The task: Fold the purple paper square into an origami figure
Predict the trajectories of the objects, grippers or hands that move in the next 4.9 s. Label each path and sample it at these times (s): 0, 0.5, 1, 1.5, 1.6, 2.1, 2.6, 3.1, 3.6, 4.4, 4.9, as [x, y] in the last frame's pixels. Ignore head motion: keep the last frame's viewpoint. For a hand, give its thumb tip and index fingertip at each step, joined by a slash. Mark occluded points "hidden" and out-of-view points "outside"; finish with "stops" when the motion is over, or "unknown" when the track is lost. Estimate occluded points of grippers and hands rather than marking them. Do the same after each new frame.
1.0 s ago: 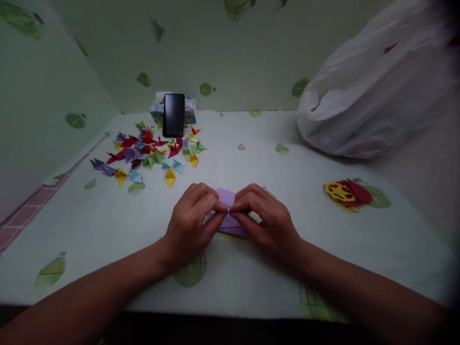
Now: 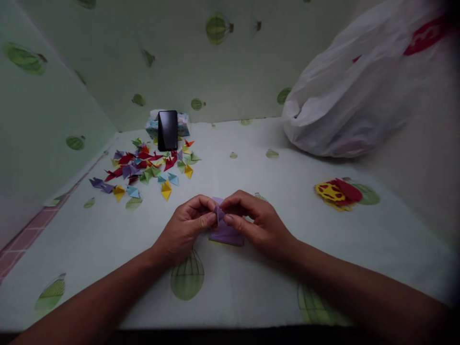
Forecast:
folded purple origami paper: [219, 215] [223, 221] [224, 223] [222, 224] [222, 224] [219, 222] [219, 223] [219, 220] [220, 220] [219, 219] [219, 224]
left hand: [218, 215]/[215, 213] [225, 221]/[220, 219] [224, 221]/[223, 225] [223, 219]/[220, 219] [223, 219]/[220, 220] [219, 213]/[216, 218] [222, 216]/[218, 218] [219, 212]/[218, 220] [220, 213]/[220, 219] [222, 222]/[220, 219] [221, 223]/[219, 224]
right hand: [225, 217]/[222, 215] [225, 221]/[230, 227] [224, 219]/[233, 228] [224, 221]/[230, 230] [224, 221]/[230, 230] [222, 222]/[227, 232] [221, 226]/[230, 234] [219, 223]/[229, 231] [221, 217]/[229, 227] [228, 222]/[230, 229] [230, 224]/[232, 232]

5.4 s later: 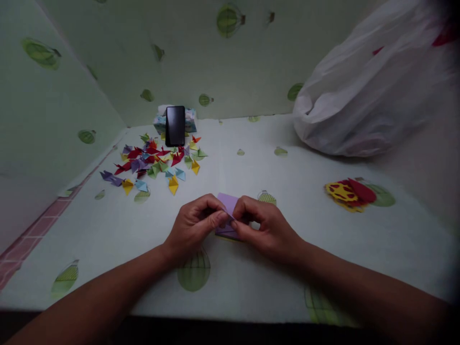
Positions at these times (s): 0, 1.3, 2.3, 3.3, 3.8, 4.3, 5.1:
left hand: [227, 212]/[224, 217] [226, 209]/[223, 210] [227, 213]/[224, 214] [226, 213]/[228, 212] [225, 210]/[225, 207] stops
right hand: [229, 223]/[242, 228] [233, 214]/[236, 218] [238, 218]/[235, 222] [241, 213]/[240, 222] [241, 213]/[235, 212] [235, 213]/[231, 209] [238, 209]/[239, 218]

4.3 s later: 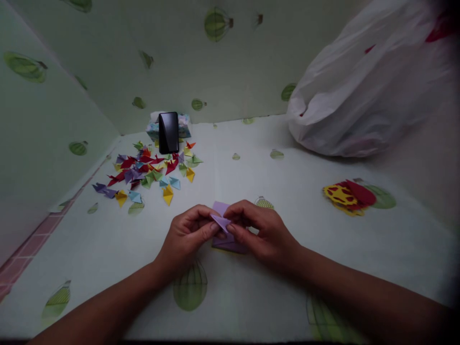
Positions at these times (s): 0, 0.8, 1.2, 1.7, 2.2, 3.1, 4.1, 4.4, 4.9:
folded purple origami paper: [221, 223] [221, 224] [222, 224] [221, 225] [222, 228] [221, 233] stops
left hand: [220, 224]/[221, 220] [219, 225]/[220, 222] [220, 228]/[221, 224] [219, 226]/[222, 226] [220, 228]/[221, 225] [221, 228]/[219, 225] [223, 230]/[220, 228] [221, 231]/[218, 230] [225, 229]/[221, 227]
right hand: [230, 227]/[225, 223] [232, 223]/[234, 231] [234, 225]/[233, 228] [233, 226]/[231, 233] [232, 226]/[231, 232] [229, 229]/[228, 235] [227, 233]/[228, 234] [228, 236]/[230, 235] [227, 232]/[229, 229]

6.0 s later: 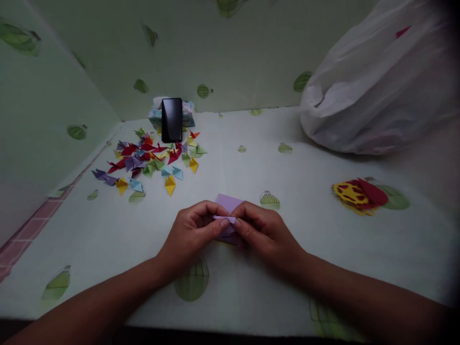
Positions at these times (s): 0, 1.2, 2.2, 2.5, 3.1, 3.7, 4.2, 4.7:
left hand: [232, 221]/[229, 218] [224, 214]/[221, 221] [228, 216]/[224, 225] [224, 210]/[228, 218] [230, 220]/[221, 228] [231, 221]/[221, 217] [227, 217]/[223, 221] [230, 217]/[223, 222]

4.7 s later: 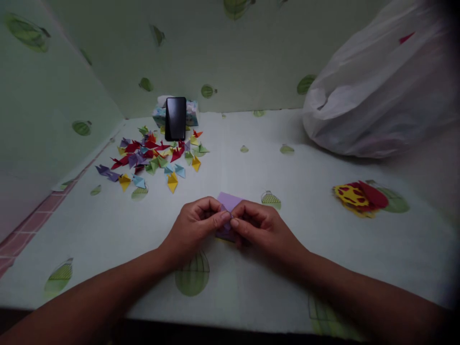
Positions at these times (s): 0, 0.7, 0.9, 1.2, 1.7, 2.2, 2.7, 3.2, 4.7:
left hand: [232, 214]/[225, 219] [234, 215]/[226, 223] [233, 215]/[230, 217] [236, 220]/[232, 224] [236, 224]/[233, 227] [238, 227]/[230, 229] [233, 219]/[226, 225] [235, 220]/[232, 227] [234, 220]/[231, 229]
right hand: [230, 222]/[237, 230] [230, 219]/[240, 227] [231, 217]/[242, 228] [236, 210]/[238, 217] [235, 217]/[240, 219] [235, 209]/[241, 224] [239, 210]/[245, 223] [238, 211]/[243, 221] [233, 214]/[241, 226]

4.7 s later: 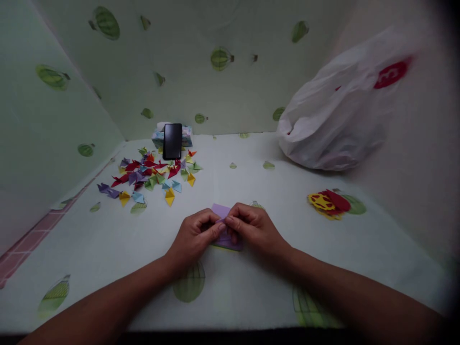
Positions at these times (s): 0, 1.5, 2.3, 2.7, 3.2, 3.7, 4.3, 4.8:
left hand: [225, 225]/[223, 234] [220, 215]/[215, 230] [221, 216]/[218, 229] [222, 219]/[220, 227] [223, 222]/[219, 230] [224, 222]/[220, 229] [224, 221]/[222, 226] [225, 227]/[217, 237]
right hand: [224, 219]/[232, 230] [218, 228]/[228, 238] [218, 230]/[227, 239] [221, 228]/[229, 237] [222, 230]/[230, 241] [225, 222]/[232, 232] [226, 219]/[231, 226] [226, 222]/[232, 234]

